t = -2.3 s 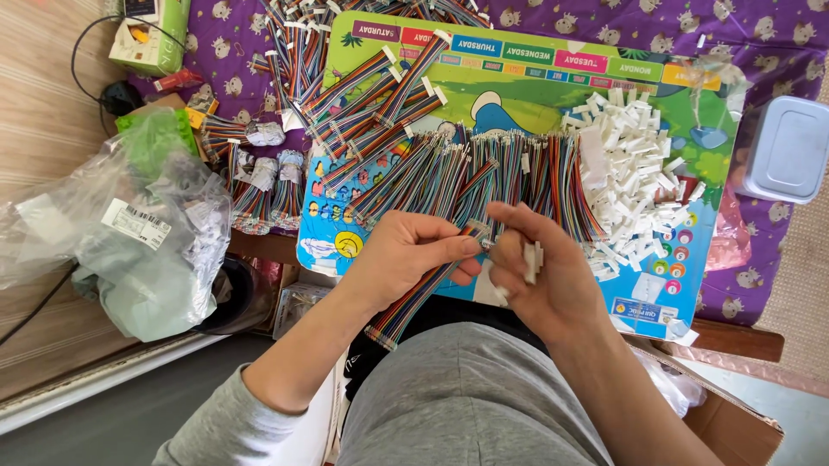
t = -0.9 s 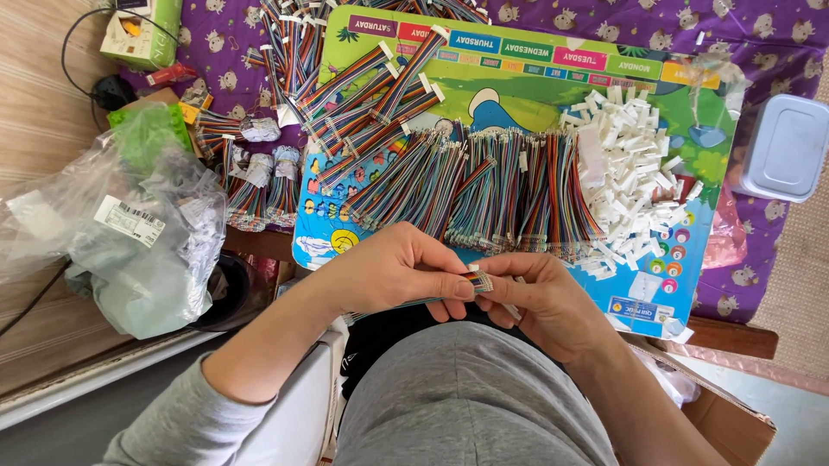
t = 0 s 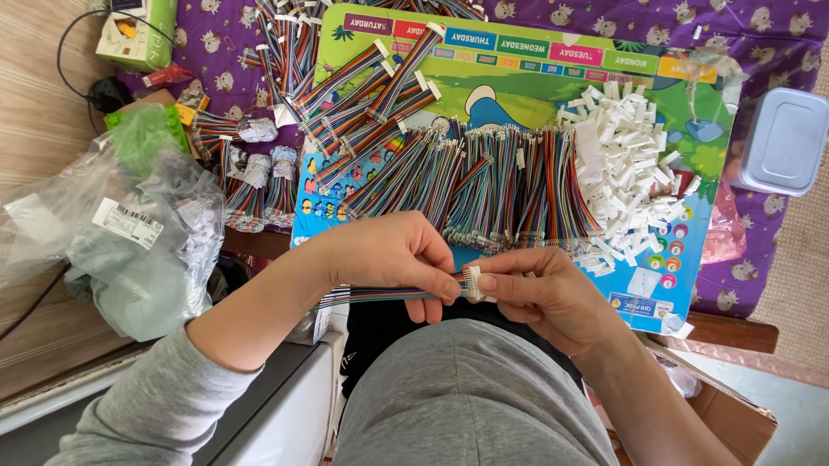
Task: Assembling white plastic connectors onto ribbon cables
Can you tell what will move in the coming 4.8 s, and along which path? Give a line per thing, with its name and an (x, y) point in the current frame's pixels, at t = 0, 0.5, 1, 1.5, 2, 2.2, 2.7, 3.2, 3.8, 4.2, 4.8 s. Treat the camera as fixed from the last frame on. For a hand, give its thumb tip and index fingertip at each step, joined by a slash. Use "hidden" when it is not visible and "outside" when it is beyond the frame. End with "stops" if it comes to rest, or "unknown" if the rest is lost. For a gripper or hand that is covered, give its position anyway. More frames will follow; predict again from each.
rainbow ribbon cable: (395, 294) (393, 301) (399, 298) (403, 278) (407, 269) (398, 193) (357, 58) stops
rainbow ribbon cable: hidden hidden hidden hidden hidden hidden (434, 205) (454, 223) (453, 208) (427, 282) (426, 289)
white plastic connector: (474, 282) (473, 271) (467, 284) (468, 272) (469, 265) (453, 188) (406, 44) stops
left hand: (455, 297)/(456, 302) (461, 287)/(461, 297) (448, 294)/(449, 312) (459, 281)/(455, 304) (457, 273)/(445, 293) (435, 194)/(436, 210) (432, 248)/(410, 260) (461, 234)/(477, 247) (475, 235)/(479, 234) (478, 226)/(476, 236) (479, 248)/(480, 255)
right hand: (481, 285)/(468, 266) (476, 273)/(472, 264) (465, 285)/(463, 273) (465, 276)/(470, 268) (467, 266)/(467, 257) (478, 238)/(474, 229) (478, 248)/(464, 252) (461, 258)/(458, 289) (457, 279)/(462, 308) (497, 224)/(477, 231) (497, 220)/(478, 227)

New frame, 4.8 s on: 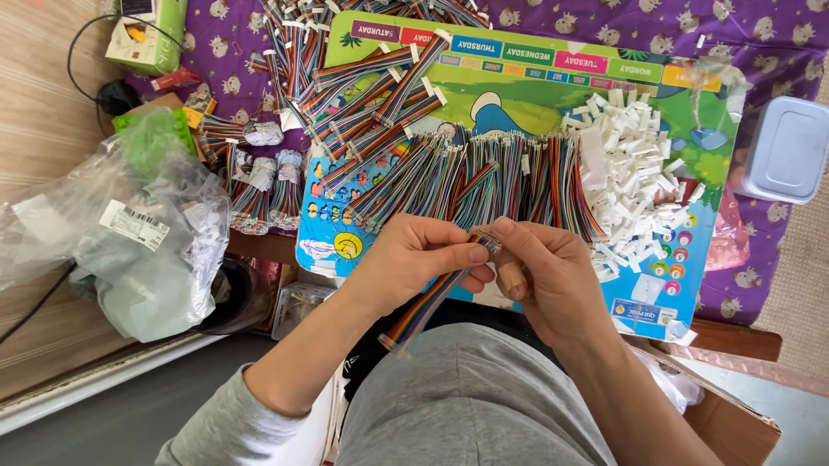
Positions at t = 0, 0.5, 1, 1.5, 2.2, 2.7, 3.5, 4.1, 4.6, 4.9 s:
rainbow ribbon cable: (431, 295) (422, 306) (418, 304) (418, 311) (403, 315) (402, 300) (403, 306) (405, 304) (414, 280) (415, 281)
white plastic connector: hidden (491, 259) (483, 272) (478, 275) (480, 293) (483, 292) (483, 286) (471, 292) (474, 272) (471, 277)
handful of white plastic connectors: hidden (509, 260) (509, 267) (509, 275) hidden hidden (525, 287) (515, 294) (514, 277) (510, 282)
left hand: (485, 255)/(485, 262) (474, 289)/(480, 298) (474, 285)/(477, 294) (472, 302)/(476, 310) (469, 312)/(466, 323) (465, 302)/(461, 313) (465, 299)/(466, 310) (456, 299)/(452, 319) (462, 281)/(443, 304) (458, 288)/(452, 309)
right hand: (503, 227)/(484, 233) (484, 267)/(471, 228) (483, 274)/(463, 252) (483, 272)/(472, 252) (483, 300)/(473, 285) (493, 296)/(479, 283) (483, 288)/(480, 275) (468, 292)/(466, 284) (470, 274)/(473, 265) (469, 280)/(468, 274)

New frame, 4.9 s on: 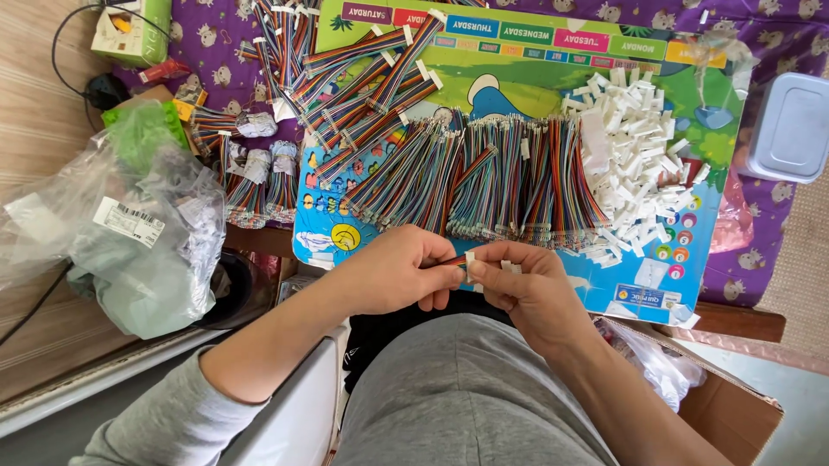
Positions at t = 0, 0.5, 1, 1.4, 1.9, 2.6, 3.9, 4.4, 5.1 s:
rainbow ribbon cable: (412, 269) (415, 271) (368, 49) stops
rainbow ribbon cable: hidden hidden hidden (455, 193) (480, 190) (440, 221) (446, 291) (442, 289) (439, 290)
white plastic connector: (470, 264) (473, 264) (415, 23) stops
handful of white plastic connectors: (510, 268) (513, 263) (541, 252) (485, 274) hidden hidden hidden hidden hidden
left hand: (458, 276)/(451, 297) (456, 253)/(440, 268) (441, 164)/(417, 166) (450, 231)/(441, 242) (483, 235)/(470, 241) (439, 156)/(454, 157) (489, 252)/(483, 265) (487, 247)/(483, 253) (482, 240)/(478, 249)
right hand: (468, 267)/(467, 261) (472, 265)/(471, 260) (533, 207)/(510, 215) (465, 235)/(446, 248) (478, 262)/(478, 282) (458, 296)/(472, 324) (466, 210)/(455, 219) (468, 206)/(462, 221) (482, 195)/(464, 219)

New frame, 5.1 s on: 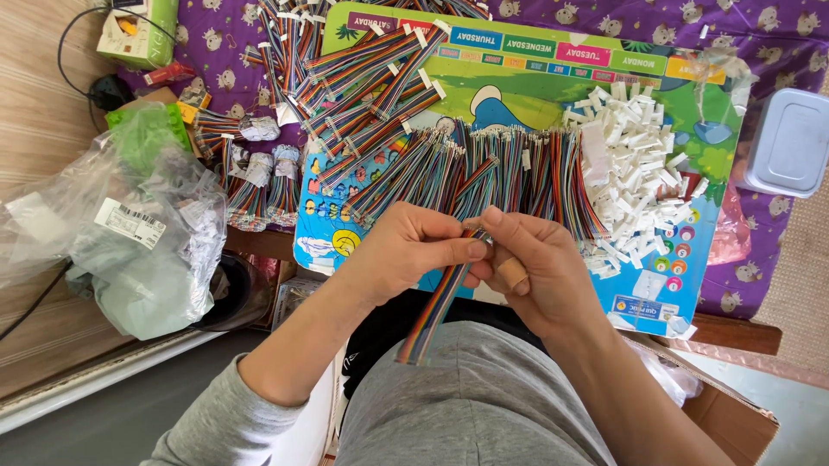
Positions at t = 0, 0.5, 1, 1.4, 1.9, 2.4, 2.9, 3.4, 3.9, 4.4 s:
rainbow ribbon cable: (439, 300) (435, 299) (432, 276) (427, 299) (419, 309) (399, 297) stops
white plastic connector: hidden hidden hidden (483, 248) (469, 274) (476, 280) stops
left hand: (483, 252)/(479, 260) (481, 253)/(475, 263) (476, 231)/(476, 247) (474, 280)/(478, 284) (478, 300)/(476, 306) (461, 295)/(460, 302) (460, 292)/(457, 301) (459, 294)/(458, 302) stops
right hand: (484, 207)/(465, 230) (490, 211)/(481, 251) (507, 202)/(476, 205) (485, 260)/(474, 232) (476, 278)/(463, 265) (489, 281)/(474, 271) (491, 281)/(474, 268) (492, 282)/(475, 269) (486, 279)/(473, 269) (481, 281)/(476, 268)

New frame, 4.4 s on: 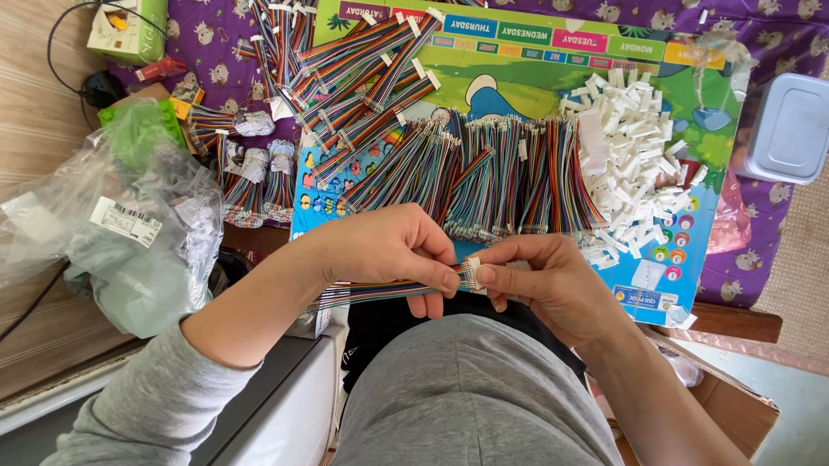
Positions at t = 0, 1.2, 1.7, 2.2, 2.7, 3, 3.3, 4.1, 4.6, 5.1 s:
rainbow ribbon cable: (391, 290) (406, 296) (414, 268) (403, 242) (413, 240) (352, 72) (345, 63) stops
rainbow ribbon cable: hidden hidden hidden hidden hidden hidden (438, 208) (430, 219) (431, 296) (433, 295)
white plastic connector: (473, 273) (473, 279) (479, 259) (489, 249) (491, 243) (411, 64) (399, 61) stops
handful of white plastic connectors: hidden (515, 279) hidden hidden hidden (533, 257) hidden hidden hidden hidden
left hand: (456, 286)/(461, 295) (454, 290)/(451, 312) (464, 262)/(452, 293) (466, 257)/(466, 259) (474, 251)/(468, 257) (408, 117)/(411, 97) (439, 255)/(409, 264) (456, 237)/(467, 229) (482, 244)/(480, 252) (476, 249)/(481, 253)
right hand: (478, 274)/(472, 260) (470, 280)/(469, 275) (478, 259)/(475, 253) (487, 252)/(481, 248) (488, 246)/(479, 245) (518, 219)/(500, 225) (487, 239)/(474, 243) (455, 286)/(458, 302) (481, 218)/(469, 221) (478, 213)/(464, 221)

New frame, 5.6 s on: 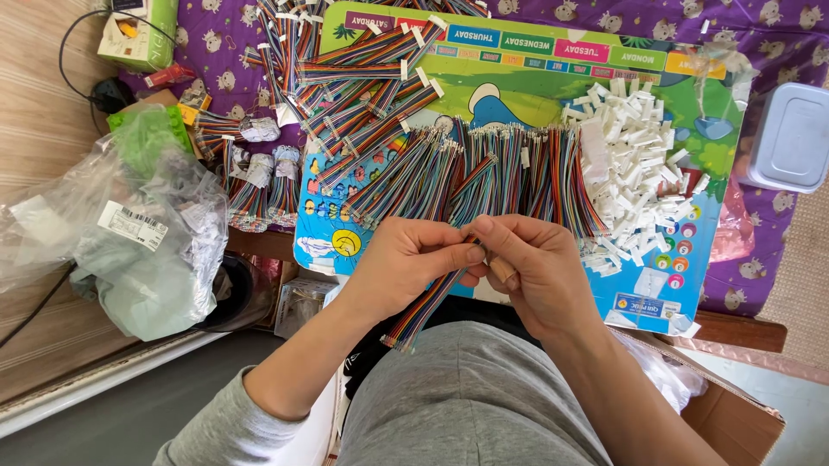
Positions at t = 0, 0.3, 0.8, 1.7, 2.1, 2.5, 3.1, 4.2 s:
rainbow ribbon cable: (431, 295) (424, 276) (410, 308) (397, 299) stops
white plastic connector: hidden (503, 242) (480, 273) (479, 288) (476, 291) (482, 282) (478, 288) (478, 292)
left hand: (479, 252)/(483, 256) (464, 237)/(475, 241) (471, 291)/(473, 295) (461, 304)/(462, 304) stops
right hand: (477, 218)/(463, 227) (507, 246)/(487, 206) (481, 288)/(473, 270) (491, 290)/(478, 276) (484, 294)/(473, 278) (492, 283)/(476, 272) (487, 290)/(476, 277) (485, 295)/(475, 279)

